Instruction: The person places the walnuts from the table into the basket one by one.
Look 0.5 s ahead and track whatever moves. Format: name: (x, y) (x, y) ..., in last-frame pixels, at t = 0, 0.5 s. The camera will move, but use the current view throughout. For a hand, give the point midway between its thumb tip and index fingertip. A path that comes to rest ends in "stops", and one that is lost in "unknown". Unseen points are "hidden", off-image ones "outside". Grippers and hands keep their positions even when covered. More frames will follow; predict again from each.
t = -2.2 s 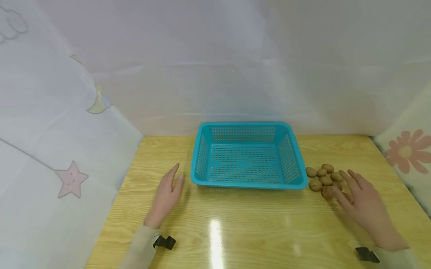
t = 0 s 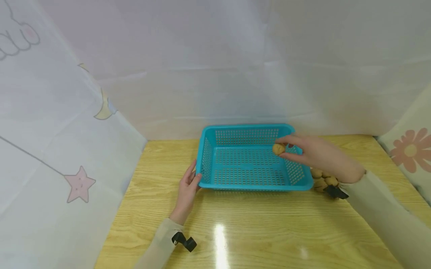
brown walnut: (278, 149) (246, 140)
right hand: (285, 152) (250, 142)

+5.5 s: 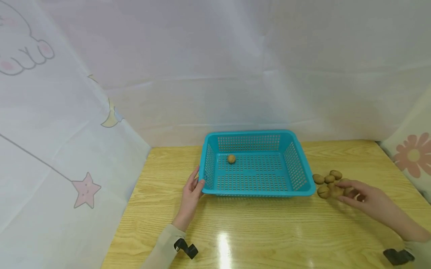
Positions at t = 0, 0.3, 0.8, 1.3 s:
brown walnut: (337, 192) (332, 181) (310, 163) (280, 149)
right hand: (343, 194) (341, 182) (318, 165) (286, 151)

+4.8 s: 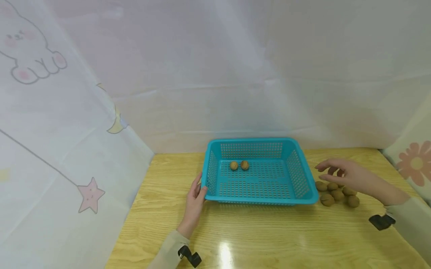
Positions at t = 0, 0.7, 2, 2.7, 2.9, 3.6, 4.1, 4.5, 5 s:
brown walnut: (349, 191) (349, 191) (349, 184) (326, 168) (317, 163) (275, 149) (260, 147) (254, 159) (254, 164)
right hand: (325, 174) (358, 187) (355, 184) (334, 169) (324, 163) (280, 150) (264, 148) (257, 159) (257, 164)

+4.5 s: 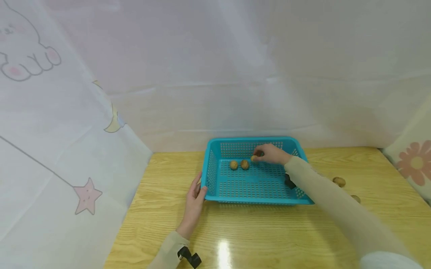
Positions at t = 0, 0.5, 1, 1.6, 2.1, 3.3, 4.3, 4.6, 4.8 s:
brown walnut: (356, 199) (356, 199) (356, 199) (356, 199) (356, 199) (354, 203) (346, 185) (331, 173) (313, 166)
right hand: (257, 159) (258, 164) (259, 161) (282, 156) (317, 167) (358, 202) (353, 186) (335, 174) (317, 167)

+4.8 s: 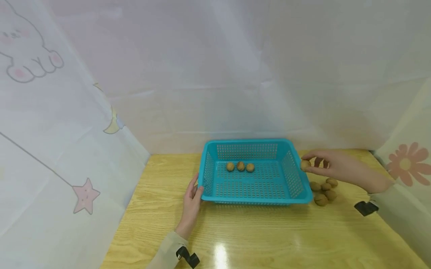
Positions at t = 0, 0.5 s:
brown walnut: (305, 165) (269, 159)
right hand: (310, 167) (273, 161)

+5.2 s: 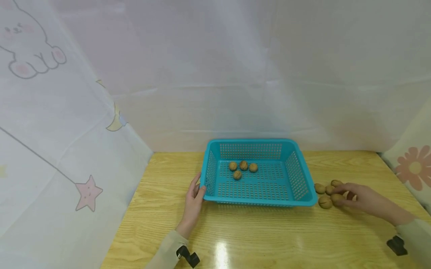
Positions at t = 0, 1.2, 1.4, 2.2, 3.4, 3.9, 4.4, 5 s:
brown walnut: (337, 198) (323, 176) (310, 172) (268, 160) (246, 175) stops
right hand: (341, 199) (326, 178) (313, 174) (271, 163) (247, 176) (251, 173) (269, 169) (298, 173)

